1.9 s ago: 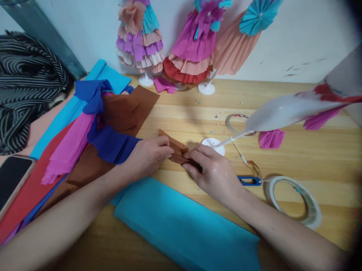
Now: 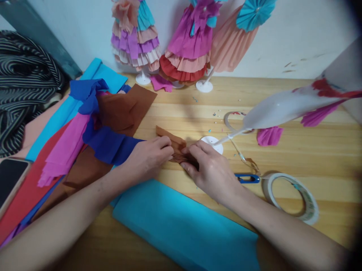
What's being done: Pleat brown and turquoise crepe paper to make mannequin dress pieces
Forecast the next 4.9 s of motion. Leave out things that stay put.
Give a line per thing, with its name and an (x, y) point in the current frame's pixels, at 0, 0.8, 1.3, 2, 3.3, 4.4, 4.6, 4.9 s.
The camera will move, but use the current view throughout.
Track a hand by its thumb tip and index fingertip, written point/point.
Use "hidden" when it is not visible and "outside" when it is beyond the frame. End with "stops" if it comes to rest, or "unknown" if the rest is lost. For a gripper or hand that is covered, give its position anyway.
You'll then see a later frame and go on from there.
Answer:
pleated brown crepe paper: (181, 152) (180, 152) (179, 153) (179, 154) (183, 167) (184, 163) (183, 162) (182, 161)
left hand: (170, 153)/(167, 157) (168, 149)/(167, 152) (156, 138)/(160, 137) (161, 151)/(163, 155) (173, 162)/(167, 169) stops
right hand: (186, 161)/(184, 156) (185, 161)/(183, 162) (186, 161)/(184, 166) (185, 161)/(183, 166) (196, 180)/(194, 180) (201, 170)/(196, 172) (198, 170)/(186, 163) (191, 169)/(181, 164)

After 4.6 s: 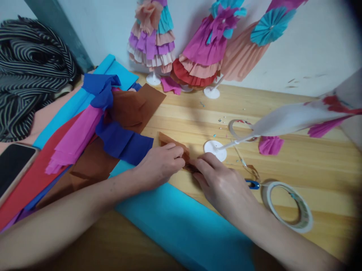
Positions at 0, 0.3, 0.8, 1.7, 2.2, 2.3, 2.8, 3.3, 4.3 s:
pleated brown crepe paper: (188, 162) (187, 161) (185, 158) (190, 170) (195, 174) (194, 174) (187, 167) stops
left hand: (181, 162)/(174, 168) (180, 162)/(175, 167) (175, 141)/(176, 143) (184, 159)/(181, 163) (182, 152)/(180, 157) (177, 145)/(177, 149) (166, 142)/(171, 146) (166, 135)/(168, 141) (168, 135)/(169, 137)
right hand: (203, 171)/(191, 164) (196, 170)/(186, 164) (193, 168)/(188, 172) (196, 169)/(190, 171) (216, 164)/(214, 175) (213, 167)/(210, 175) (191, 153)/(186, 153) (187, 148)/(185, 150) (187, 144)/(184, 145)

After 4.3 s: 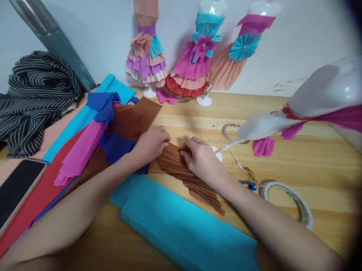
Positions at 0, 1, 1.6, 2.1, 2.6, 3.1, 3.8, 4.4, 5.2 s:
left hand: (166, 143)/(167, 145) (164, 145)/(161, 150) (167, 147)/(164, 150) (164, 148)/(163, 150) (164, 148)/(161, 151) (162, 149)/(160, 153) (158, 152)/(159, 157) (155, 153)/(158, 157) (159, 157)/(156, 157)
right hand: (184, 151)/(182, 152) (181, 152)/(181, 155) (181, 153)/(179, 154) (175, 156)/(179, 155) (178, 156)/(179, 157) (178, 158)/(178, 159) stops

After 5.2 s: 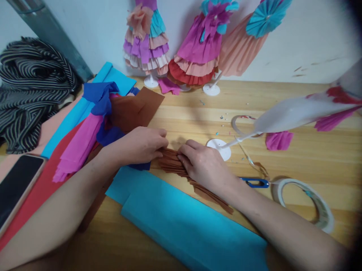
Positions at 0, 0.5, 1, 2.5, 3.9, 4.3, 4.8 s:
left hand: (161, 152)/(158, 152) (162, 148)/(157, 153) (162, 147)/(157, 152) (159, 135)/(161, 140) (173, 173)/(175, 166) (180, 180)/(180, 168) (175, 169)/(178, 170)
right hand: (182, 154)/(181, 157) (185, 154)/(179, 157) (183, 160)/(181, 160) (208, 171)/(205, 180) (202, 191)/(198, 172) (208, 189)/(204, 176) (204, 184)/(200, 173)

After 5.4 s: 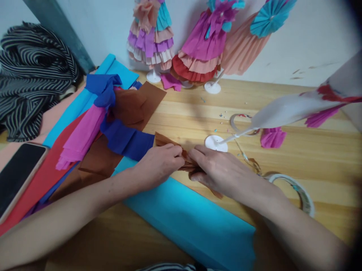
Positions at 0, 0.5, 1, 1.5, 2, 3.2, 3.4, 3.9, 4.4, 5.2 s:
pleated brown crepe paper: (188, 162) (186, 162) (186, 161) (190, 164) (189, 166) (186, 160) (185, 158) (186, 156) stops
left hand: (175, 161)/(176, 168) (180, 164)/(177, 168) (177, 166)/(176, 171) (182, 164)/(176, 168) (182, 165)/(180, 165) (176, 147)/(178, 149) (172, 154)/(172, 156) (173, 158)/(169, 156) (171, 151)/(171, 151) (170, 152)/(166, 157)
right hand: (196, 169)/(195, 166) (191, 167)/(192, 169) (188, 166)/(189, 167) (192, 175)/(190, 169) (198, 172)/(198, 176) (191, 167)/(191, 172) (191, 166)/(190, 171) (189, 163)/(190, 169) (191, 160)/(187, 161) (193, 158)/(188, 161)

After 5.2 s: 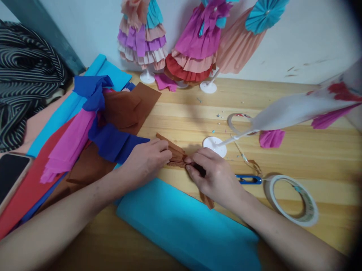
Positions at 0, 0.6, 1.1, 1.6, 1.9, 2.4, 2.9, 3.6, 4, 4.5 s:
left hand: (166, 157)/(163, 162) (168, 157)/(165, 163) (163, 155)/(166, 156) (164, 153)/(161, 159) (162, 153)/(164, 156) (154, 151)/(157, 158) (167, 153)/(166, 157) (168, 162)/(167, 169) (166, 155)/(165, 161) (167, 156)/(164, 160)

